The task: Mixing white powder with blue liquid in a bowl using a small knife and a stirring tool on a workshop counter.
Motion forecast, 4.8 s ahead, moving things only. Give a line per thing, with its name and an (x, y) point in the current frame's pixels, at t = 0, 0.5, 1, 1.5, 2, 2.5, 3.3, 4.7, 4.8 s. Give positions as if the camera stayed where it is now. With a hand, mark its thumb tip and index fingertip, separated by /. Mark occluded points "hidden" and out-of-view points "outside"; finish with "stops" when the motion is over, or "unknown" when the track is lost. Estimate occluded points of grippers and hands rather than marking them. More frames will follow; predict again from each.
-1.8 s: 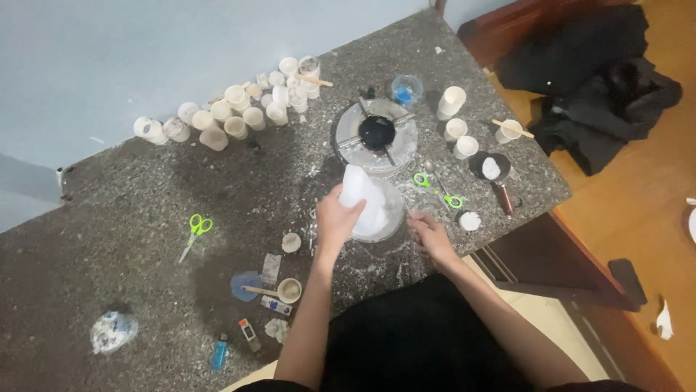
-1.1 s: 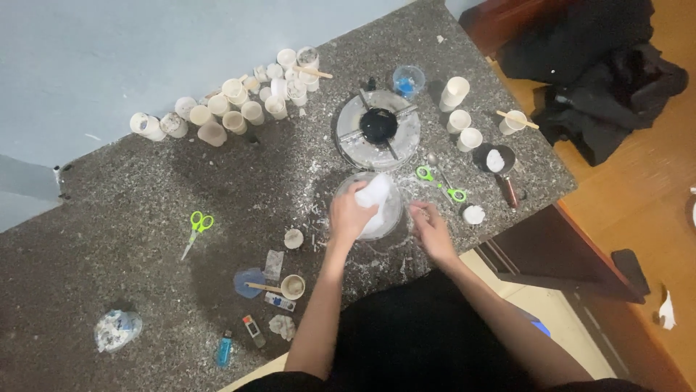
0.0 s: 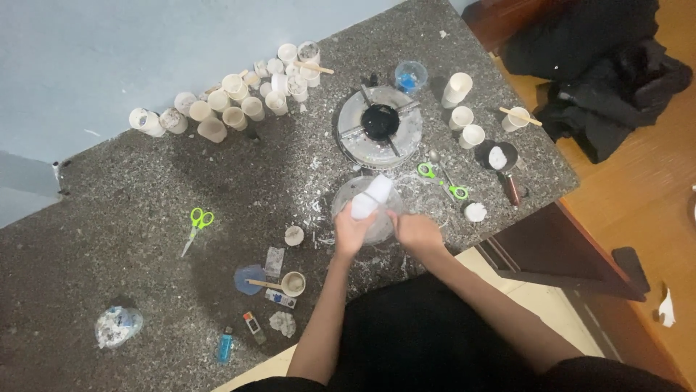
white wax block: (372, 196) (371, 195) (370, 196) (371, 198) (370, 198) (366, 198) (365, 206) stops

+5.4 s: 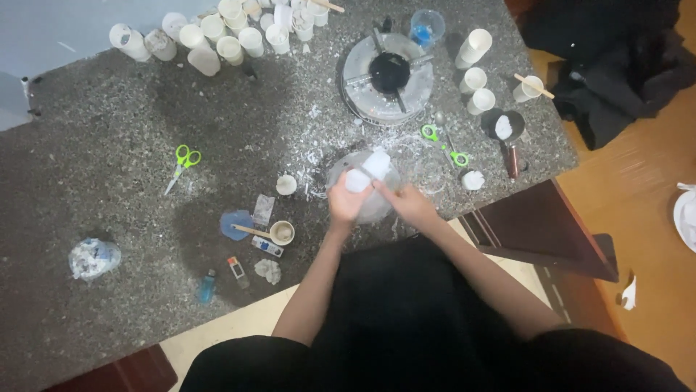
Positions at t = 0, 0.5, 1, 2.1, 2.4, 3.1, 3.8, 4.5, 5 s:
white wax block: (368, 172) (359, 179) (343, 216) (310, 199) (263, 151) stops
knife with orange handle: (381, 186) (386, 187) (379, 199) (397, 191) (396, 190) (419, 182) (410, 190) (416, 192) (416, 192)
left hand: (376, 182)/(355, 168) (358, 167)/(344, 156) (349, 193)/(332, 192) (299, 178)/(283, 183) (245, 136)/(237, 157) (308, 208)/(303, 201) (341, 206)/(330, 201) (337, 218)/(324, 212) (340, 222)/(329, 219)
right hand: (376, 185)/(395, 211) (386, 194)/(402, 217) (378, 200)/(402, 221) (398, 194)/(412, 217) (397, 192)/(401, 214) (414, 200)/(423, 196) (409, 201)/(413, 193) (436, 191)/(427, 185) (450, 175)/(441, 171)

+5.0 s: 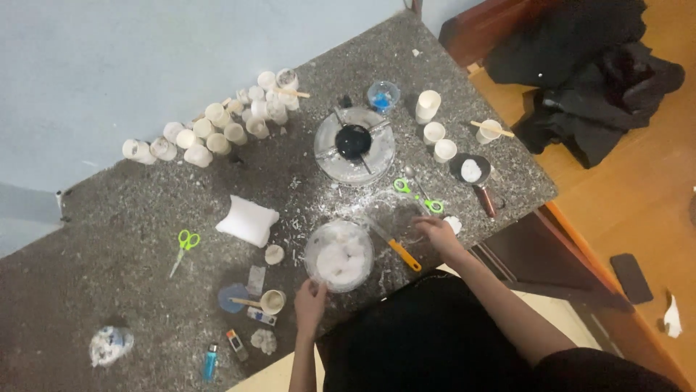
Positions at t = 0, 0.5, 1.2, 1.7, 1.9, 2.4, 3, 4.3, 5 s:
green-handled scissors: (418, 197) (418, 197) (412, 200) (415, 181) (423, 157) (392, 163) (367, 195) (334, 229) (378, 204)
clear plastic cup of blue gel: (382, 97) (382, 97) (382, 97) (382, 97) (382, 97) (382, 97) (382, 97) (375, 75) (383, 194)
left hand: (324, 282)/(317, 279) (336, 295)/(323, 294) (328, 280)/(307, 273) (392, 201)/(390, 200) (400, 166)/(391, 166) (394, 155)/(398, 156) (390, 182)/(375, 196) (332, 233)/(337, 220) (385, 212)/(370, 199)
right hand: (417, 225)/(410, 222) (439, 192)/(435, 192) (433, 207)/(434, 206) (428, 187)/(426, 187) (429, 160)/(423, 158) (399, 172)/(396, 167) (395, 161)/(391, 164) (387, 78)/(395, 77) (400, 189)/(398, 184)

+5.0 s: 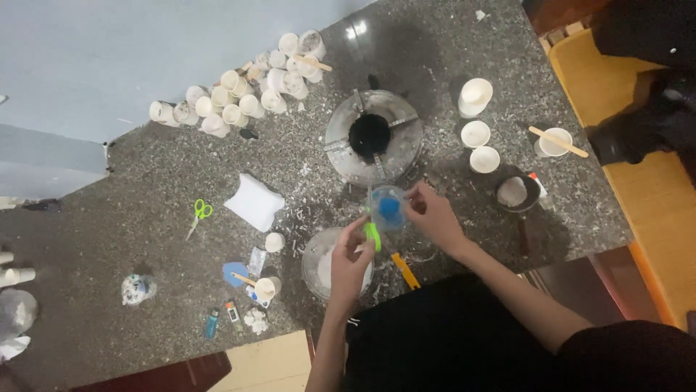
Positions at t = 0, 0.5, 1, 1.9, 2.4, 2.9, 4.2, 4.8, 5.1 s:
green-handled scissors: (371, 226) (375, 239) (377, 237) (383, 229) (379, 236) (381, 238) (380, 235) stops
left hand: (374, 240)/(365, 217) (378, 264)/(368, 242) (381, 260)/(367, 243) (384, 247)/(380, 235) (380, 261)/(369, 239) (379, 255)/(367, 238) (378, 257)/(370, 233) (385, 253)/(377, 234) (381, 252)/(376, 237)
right hand: (407, 207)/(407, 200) (401, 213)/(402, 204) (401, 216)/(402, 208) (406, 218)/(407, 208) (411, 209)/(412, 200) (401, 222)/(403, 212) (408, 212)/(409, 202) (407, 218)/(406, 207) (412, 208)/(412, 199)

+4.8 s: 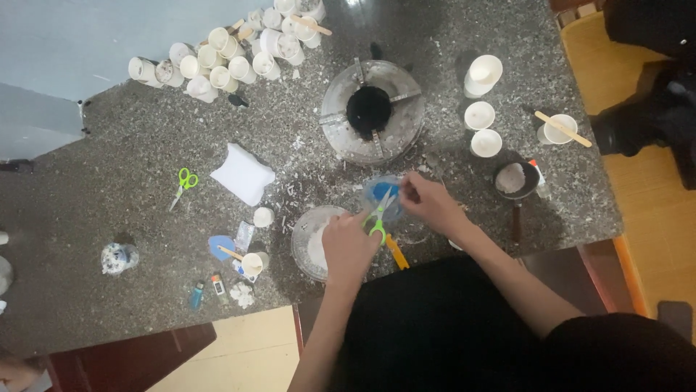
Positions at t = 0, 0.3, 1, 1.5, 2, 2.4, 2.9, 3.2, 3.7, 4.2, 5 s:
green-handled scissors: (378, 213) (376, 214) (358, 212) (353, 209) (354, 200) (309, 183) (264, 187) (281, 176) (310, 169) (317, 155) (325, 155)
clear plastic cup of blue gel: (384, 196) (388, 191) (394, 192) (399, 210) stops
small blue fuel chunk: hidden hidden (377, 173) (370, 168) (368, 159) (313, 138) (258, 143) (278, 130) (312, 121) (320, 103) (331, 107)
white and orange lighter: (537, 171) (537, 171) (537, 171) (537, 171) (537, 171) (537, 173) (564, 167) (612, 7) (383, 94) (364, 125) (363, 125)
left hand: (378, 235)/(371, 216) (374, 234)/(369, 218) (363, 226)/(356, 214) (359, 224)/(354, 214) (358, 217)/(354, 209) (318, 196)/(318, 194) (271, 192)/(277, 195) (289, 188)/(290, 182) (319, 181)/(310, 174) (329, 172)/(316, 162) (330, 170)/(320, 159)
right hand: (402, 200)/(402, 189) (408, 191)/(408, 181) (411, 187)/(414, 180) (469, 169)/(473, 168) (539, 188)/(548, 180) (546, 188)/(552, 179) (548, 187)/(568, 178) (583, 42)/(583, 41) (375, 101)/(375, 104) (359, 130)/(354, 134) (356, 110)/(367, 139)

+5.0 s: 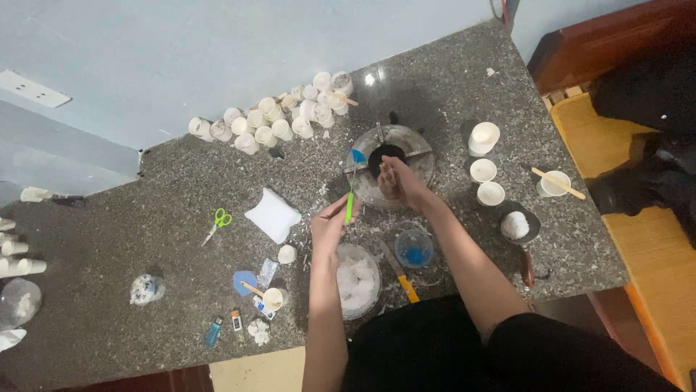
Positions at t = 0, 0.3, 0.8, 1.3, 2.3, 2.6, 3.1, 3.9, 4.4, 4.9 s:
green-handled scissors: (351, 193) (358, 197) (364, 198) (363, 198) (365, 180) (357, 185) (301, 247) (296, 250) (311, 243) (310, 242)
small blue fuel chunk: (358, 156) (366, 160) (375, 162) (370, 166) (383, 169) stops
white and orange lighter: (385, 169) (389, 176) (386, 175) (509, 112) (533, 96) (530, 96) (520, 204) (454, 256) stops
left hand: (355, 205)/(346, 197) (365, 205)/(354, 197) (366, 206)/(356, 198) (367, 209)/(357, 202) (371, 192)/(354, 181) (363, 197)/(349, 187) (302, 261)/(299, 251) (301, 264)/(296, 258) (306, 256)/(304, 248) (309, 256)/(307, 253)
right hand: (379, 158)/(387, 182) (384, 170)/(390, 186) (385, 173)/(385, 185) (549, 91)/(498, 123) (566, 73)/(520, 110) (558, 69)/(518, 109) (519, 183)/(520, 213) (476, 241)/(479, 240) (525, 271)/(533, 276) (513, 269)/(528, 268)

